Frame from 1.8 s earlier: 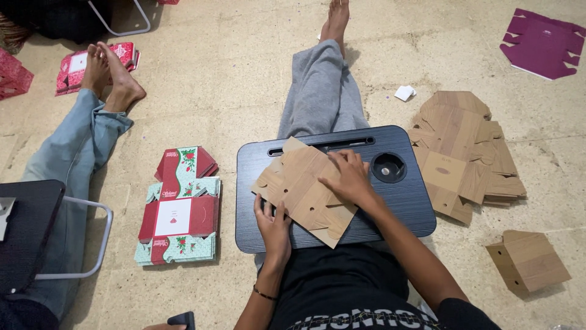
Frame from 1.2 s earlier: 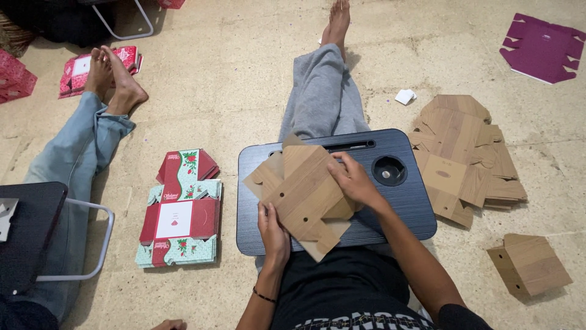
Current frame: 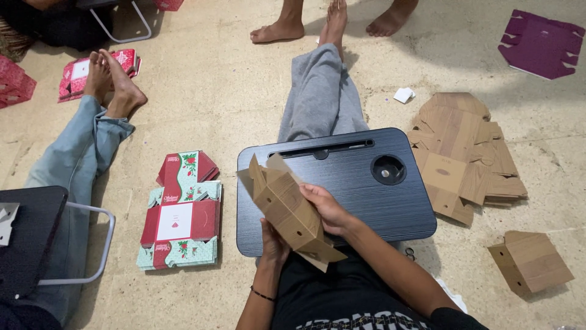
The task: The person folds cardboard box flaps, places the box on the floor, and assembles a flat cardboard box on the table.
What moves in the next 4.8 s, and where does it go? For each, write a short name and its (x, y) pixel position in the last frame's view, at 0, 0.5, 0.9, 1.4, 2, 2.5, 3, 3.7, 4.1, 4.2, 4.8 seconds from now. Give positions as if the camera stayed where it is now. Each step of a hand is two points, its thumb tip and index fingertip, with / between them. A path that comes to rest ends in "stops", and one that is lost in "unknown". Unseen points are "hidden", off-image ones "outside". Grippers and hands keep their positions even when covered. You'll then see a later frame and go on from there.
wood-patterned cardboard box blank: (289, 211) (306, 191) (302, 199) (275, 187) (299, 186) (318, 188) (314, 190) (316, 186) stops
left hand: (259, 216)/(277, 202) (276, 203)/(275, 194) (268, 205)/(275, 216) (256, 204)/(259, 210) (295, 213)/(290, 200) (314, 218)/(317, 224) (303, 213)/(307, 233) (295, 209)/(297, 232) (289, 206)/(295, 230) (289, 206)/(295, 228) (298, 208)/(298, 227)
right hand: (299, 186)/(291, 191) (346, 163)/(338, 165) (355, 167)/(350, 168) (368, 162)/(375, 155) (306, 217)/(312, 224) (321, 217)/(327, 236) (323, 214)/(325, 237) (331, 208)/(328, 234) stops

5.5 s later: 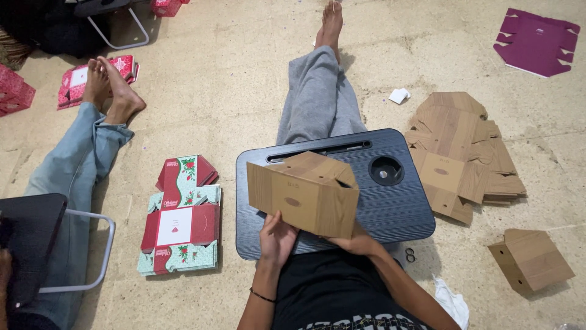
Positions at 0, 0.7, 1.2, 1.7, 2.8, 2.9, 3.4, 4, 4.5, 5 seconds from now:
wood-patterned cardboard box blank: (300, 195) (296, 205) (296, 204) (290, 193) (308, 193) (310, 193) (312, 191) (314, 202) (316, 221) (318, 223)
left hand: (279, 210)/(282, 196) (266, 218)/(273, 202) (265, 211)/(274, 204) (321, 231)/(305, 203) (281, 167)/(264, 150) (284, 164)/(278, 156) (283, 158)/(278, 164) (281, 162)/(281, 149) (289, 150)/(292, 146) (317, 158)/(314, 158)
right hand: (324, 237)/(321, 215) (339, 200)/(340, 188) (355, 204)/(353, 192) (355, 248)/(343, 195) (329, 141)/(329, 142) (331, 140)/(334, 142) (339, 144)/(338, 128) (349, 127)/(331, 132) (328, 155)/(326, 160) (327, 157)/(329, 163)

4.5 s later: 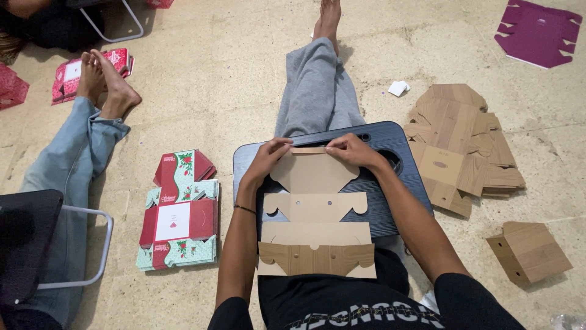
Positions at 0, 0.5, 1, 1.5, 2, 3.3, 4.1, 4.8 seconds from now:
wood-patterned cardboard box blank: (315, 215) (317, 217) (318, 188) (291, 157) (323, 179) (334, 179) (322, 177) (310, 200)
left hand: (288, 144)/(291, 140) (316, 152)/(313, 152) (296, 125)/(298, 124) (227, 134)/(228, 135) (261, 190)/(248, 174) (262, 174)/(269, 169) (248, 176)/(259, 172) (238, 179)/(245, 174)
right hand: (327, 149)/(325, 154) (326, 151)/(328, 157) (340, 131)/(332, 132) (341, 138)/(352, 108) (346, 146)/(342, 113) (370, 133)/(362, 117) (371, 165)/(370, 143) (342, 157)/(339, 138)

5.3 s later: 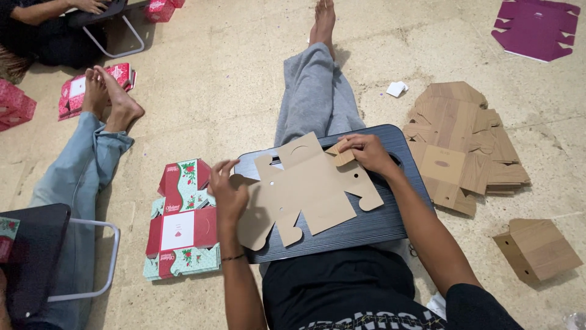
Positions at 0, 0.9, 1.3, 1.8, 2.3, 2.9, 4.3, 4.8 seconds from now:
left hand: (241, 190)/(240, 161) (338, 150)/(339, 149) (339, 151)/(341, 150) (338, 152)/(342, 151) (339, 152)/(342, 151) (336, 152)/(341, 150) (330, 153)/(329, 141) (337, 155)/(336, 154)

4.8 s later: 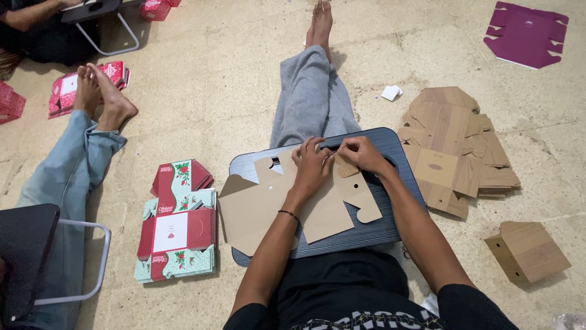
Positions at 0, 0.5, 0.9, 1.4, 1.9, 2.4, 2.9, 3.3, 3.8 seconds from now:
left hand: (332, 156)/(332, 156) (332, 156)/(333, 156) (329, 158)/(328, 158) (334, 160)/(332, 161) (336, 160)/(338, 158) (336, 157)/(335, 156) (335, 153)/(333, 153) (312, 141)/(308, 144) (314, 160)/(312, 156)
right hand: (338, 152)/(339, 157) (338, 155)/(338, 157) (340, 151)/(340, 156) (340, 154)/(342, 156) (342, 153)/(342, 157) (342, 153)/(343, 157) (343, 149)/(348, 157) (346, 143)/(347, 152) (350, 140)/(350, 145)

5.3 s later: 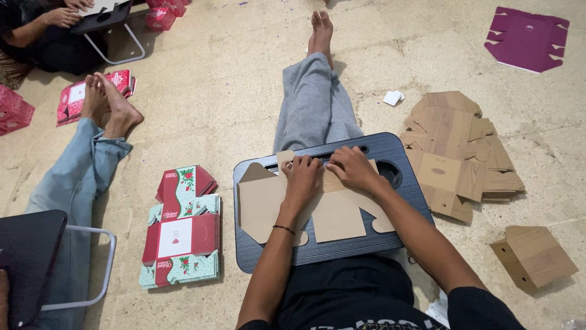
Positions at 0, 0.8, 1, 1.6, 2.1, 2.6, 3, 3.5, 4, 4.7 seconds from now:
wood-patterned cardboard box blank: (327, 200) (326, 199) (325, 198) (330, 200) (334, 198) (337, 188) (339, 190) stops
left hand: (320, 171)/(319, 168) (312, 166)/(308, 168) (312, 164)/(306, 167) (324, 169)/(319, 169) (313, 158)/(299, 149) (296, 170)/(296, 170) (299, 165)/(299, 164) (302, 170)/(299, 168) (306, 168)/(301, 168) (300, 168)/(294, 167)
right hand: (326, 165)/(332, 168) (330, 165)/(339, 167) (332, 160)/(342, 164) (329, 164)/(338, 169) (328, 165)/(333, 170) (331, 155)/(338, 155) (329, 158)/(338, 161) (307, 164)/(312, 169) stops

